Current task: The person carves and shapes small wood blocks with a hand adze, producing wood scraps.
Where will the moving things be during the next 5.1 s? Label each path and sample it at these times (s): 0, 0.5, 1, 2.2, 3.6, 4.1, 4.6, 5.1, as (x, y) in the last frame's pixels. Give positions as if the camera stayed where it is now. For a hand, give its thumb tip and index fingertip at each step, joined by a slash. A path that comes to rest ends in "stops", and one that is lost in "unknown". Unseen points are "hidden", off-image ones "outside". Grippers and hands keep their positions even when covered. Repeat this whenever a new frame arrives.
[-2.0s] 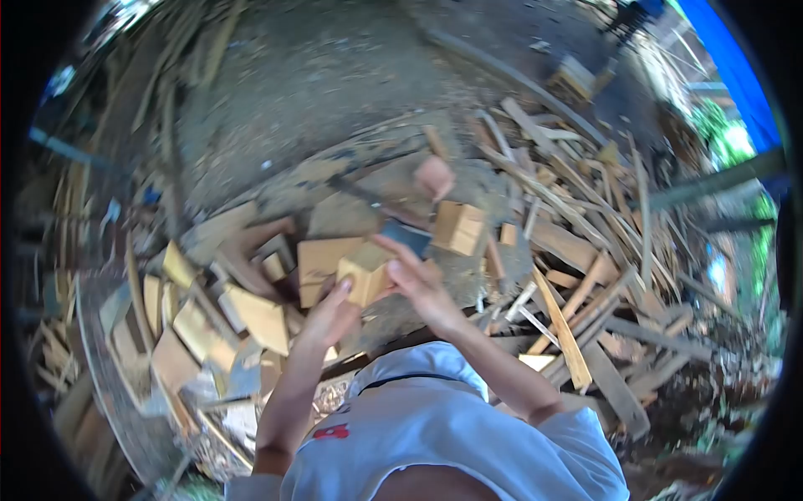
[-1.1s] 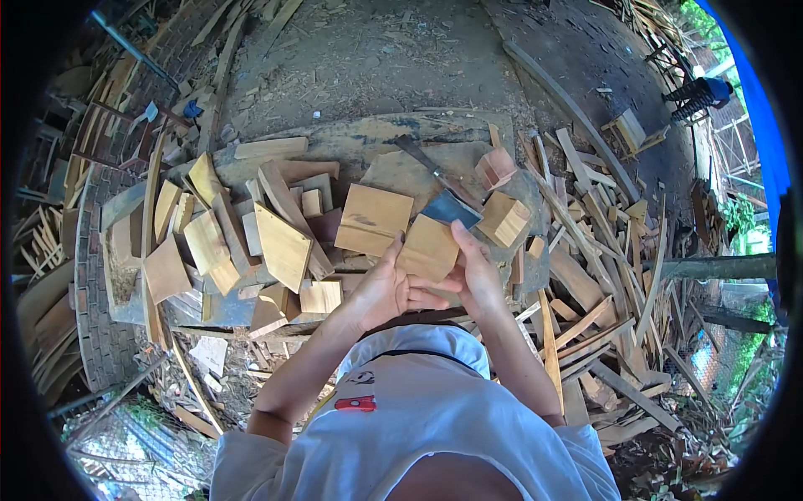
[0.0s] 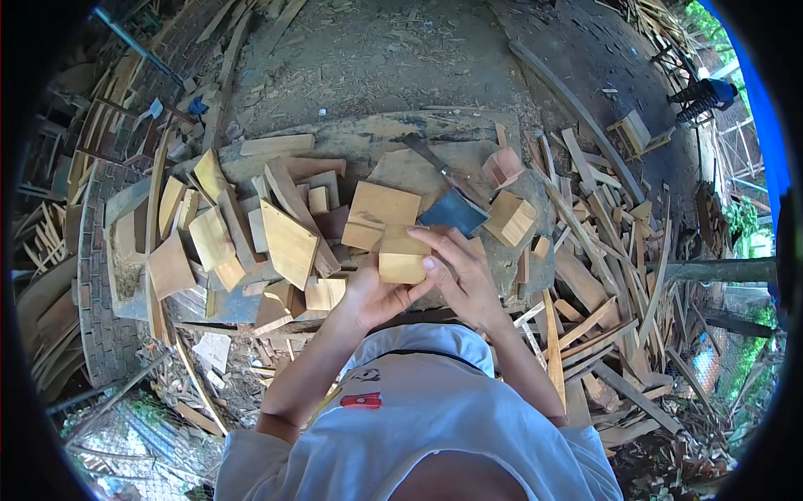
small light wood block: (404, 256) (430, 246) (426, 254) (375, 264) (396, 257) (364, 226) (355, 215) (336, 192)
dark square scraper sheet: (453, 213) (453, 213) (453, 213) (447, 219) (437, 234) (392, 219) (372, 194) (353, 215)
left hand: (381, 235)/(418, 233) (401, 244)/(430, 243) (425, 277)/(412, 228) (345, 237)/(383, 236) (390, 236)/(397, 232) (346, 201)/(356, 208) (335, 192)/(344, 193) (313, 183)/(319, 181)
right hand: (429, 258)/(419, 234) (465, 233)/(441, 225) (462, 244)/(437, 231) (475, 227)/(462, 220) (416, 251)/(417, 247) (373, 233)/(374, 202) (355, 205)/(355, 181) (328, 238)/(330, 213)

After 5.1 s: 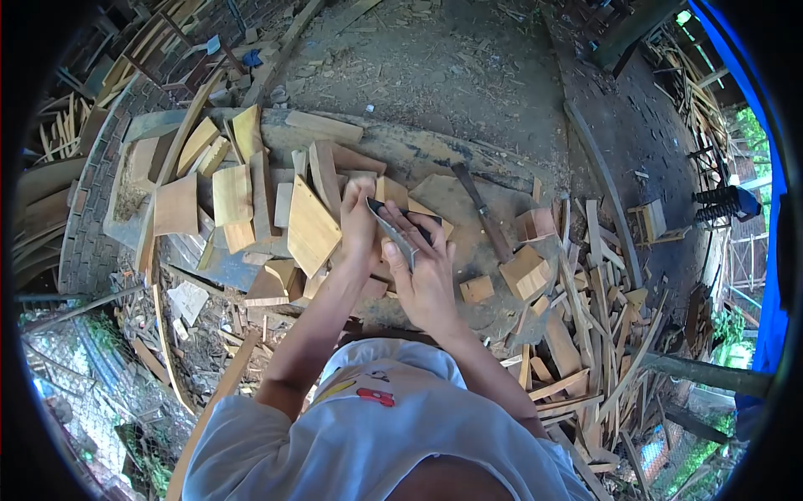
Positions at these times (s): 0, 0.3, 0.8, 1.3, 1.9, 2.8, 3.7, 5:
small light wood block: (391, 200) (393, 200) (398, 222) (417, 225) (416, 215) (401, 206) (388, 169) (391, 186)
dark square scraper sheet: (399, 228) (403, 222) (420, 215) (451, 202) (449, 194) (428, 209) (402, 207) (403, 207)
left hand: (371, 183)/(379, 183) (383, 186)/(391, 193) (379, 198)/(397, 197) (393, 200)/(406, 204) (391, 184)/(403, 193) (380, 165)/(395, 162) (365, 153)/(375, 157) (377, 181)/(385, 185)
right hand: (384, 246)/(388, 221) (395, 235)/(401, 203) (414, 231)/(424, 205) (429, 227)/(431, 203) (437, 203)/(442, 187) (410, 233)/(423, 191) (389, 228)/(392, 194) (396, 222)/(401, 207)

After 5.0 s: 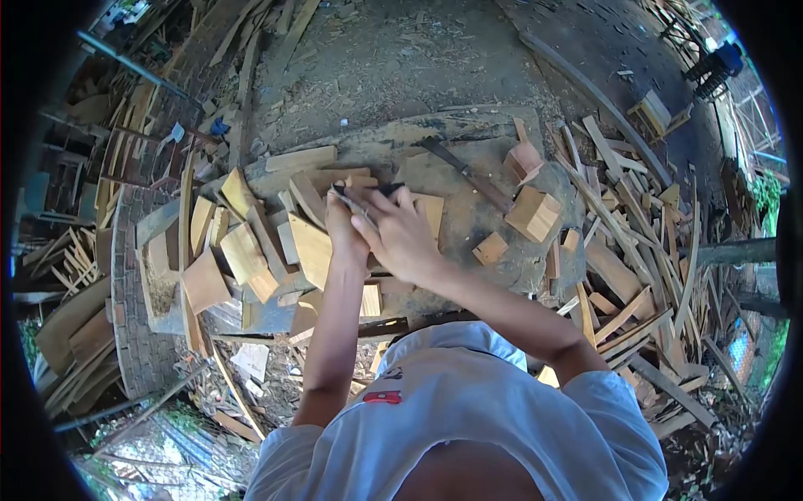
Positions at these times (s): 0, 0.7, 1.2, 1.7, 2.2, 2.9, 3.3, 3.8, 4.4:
small light wood block: (361, 188) (359, 204) (350, 204) (323, 201) (334, 214) (330, 211) (330, 205) (330, 197) (330, 188)
dark square scraper sheet: (360, 204) (399, 171) (367, 191) (344, 178) (349, 191) (338, 209) (331, 203) (330, 203) (330, 210)
left hand: (347, 190)/(355, 190) (337, 191)/(353, 181) (337, 188)/(348, 185) (295, 187)/(321, 172) (316, 198)/(346, 180) (322, 192)/(341, 180) (318, 186)/(345, 176) (321, 189)/(343, 177) (325, 193)/(350, 181)
right hand: (357, 221)/(362, 205) (378, 176)/(389, 169) (362, 205)/(365, 188) (341, 177)/(348, 184) (345, 201)/(345, 192) (335, 223)/(332, 196) (332, 218)/(326, 191) (327, 222)/(324, 196) (329, 225)/(328, 196)

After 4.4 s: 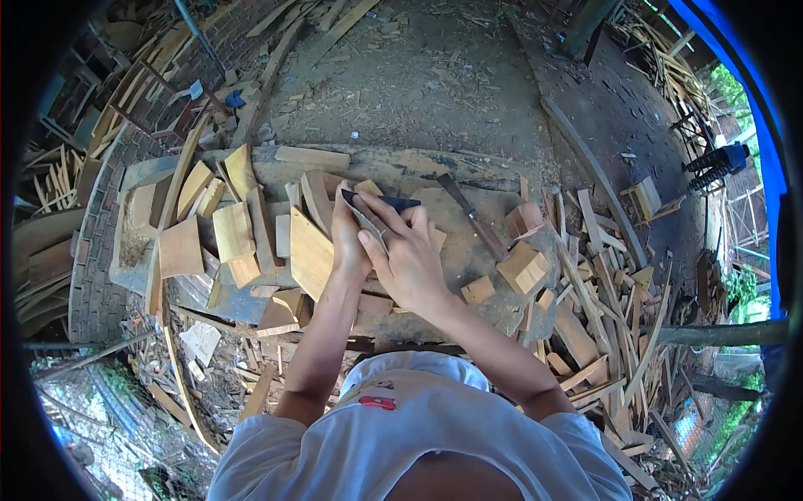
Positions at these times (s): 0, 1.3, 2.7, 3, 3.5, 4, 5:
small light wood block: (365, 194) (404, 231) (408, 237) (408, 237) (408, 237) (408, 237) (426, 240)
dark square scraper sheet: (370, 215) (421, 182) (464, 231) (470, 235) (461, 239) (486, 240) (461, 205)
left hand: (353, 198)/(379, 194) (379, 201)/(407, 202) (398, 122)/(394, 102) (392, 109)/(385, 95) (350, 95)/(339, 86) (240, 178)/(228, 177) (415, 217)/(436, 214)
right hand: (367, 229)/(369, 201) (400, 188)/(406, 173) (466, 234)/(456, 244) (476, 234)/(460, 246) (465, 239)/(454, 253) (486, 238)/(478, 247) (461, 215)/(453, 210)

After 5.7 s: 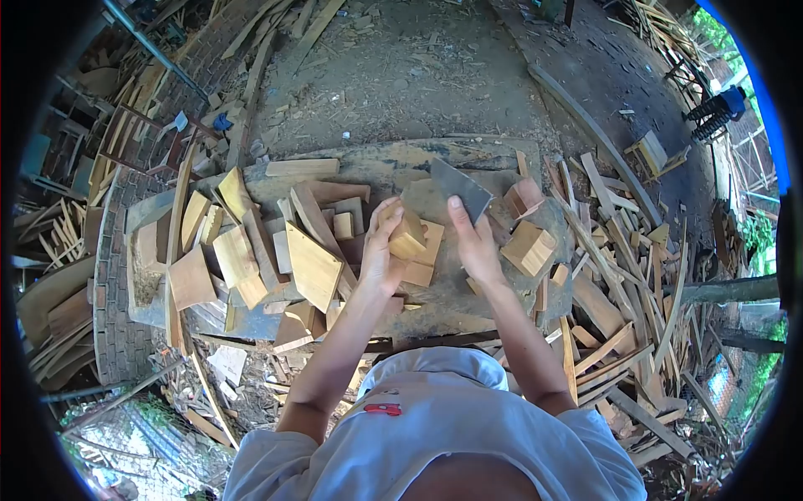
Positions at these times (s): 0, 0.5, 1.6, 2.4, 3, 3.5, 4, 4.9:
small light wood block: (406, 234) (403, 229) (400, 231) (390, 235) (395, 244) (404, 230) (416, 235) (395, 238)
dark square scraper sheet: (460, 190) (431, 206) (421, 197) (446, 187) (409, 211) (449, 182) (450, 195) (411, 217)
left hand: (396, 212)/(401, 200) (384, 206)/(400, 204) (374, 213)/(398, 207) (362, 208)/(401, 213) (380, 212)/(407, 213) (382, 210)/(413, 212) (406, 220)/(420, 221) (388, 216)/(392, 212)
right hand: (456, 200)/(448, 195) (423, 219)/(432, 200) (404, 216)/(405, 196) (446, 190)/(438, 193) (409, 220)/(413, 210) (446, 187)/(439, 198) (447, 205)/(440, 200) (408, 225)/(408, 220)

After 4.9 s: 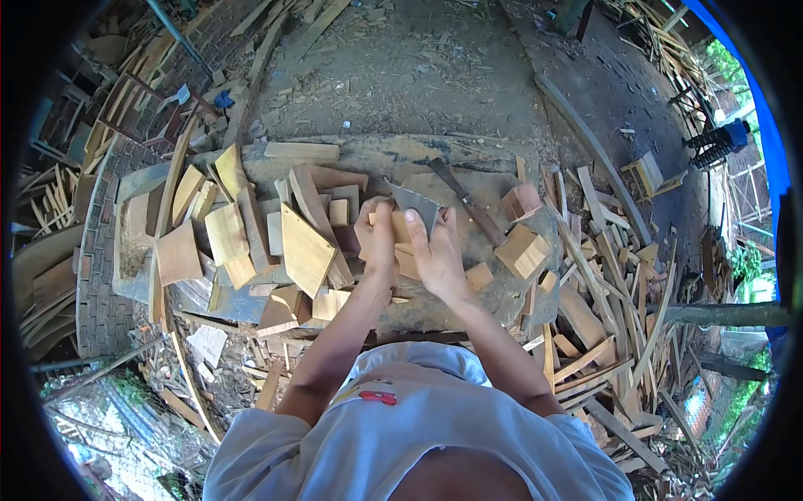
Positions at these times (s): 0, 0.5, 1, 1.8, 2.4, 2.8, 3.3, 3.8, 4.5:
small light wood block: (395, 227) (404, 229) (402, 230) (397, 221) (391, 236) (400, 226) (381, 212) (370, 204) (401, 221)
dark square scraper sheet: (415, 207) (427, 194) (422, 183) (411, 183) (401, 206) (413, 176) (392, 201) (378, 208) (413, 179)
left hand: (390, 204)/(394, 202) (397, 205)/(403, 203) (394, 208)/(401, 205) (377, 191)/(396, 197) (371, 200)/(391, 197) (381, 199)/(398, 201) (364, 199)/(386, 196) (357, 186)/(382, 185) (377, 193)/(391, 191)
right hand: (413, 214)/(411, 209) (422, 201)/(422, 200) (421, 197)/(419, 192) (406, 202)/(413, 183) (400, 213)/(403, 197) (407, 191)/(414, 172) (390, 222)/(397, 193) (383, 213)/(395, 183) (406, 188)/(417, 168)

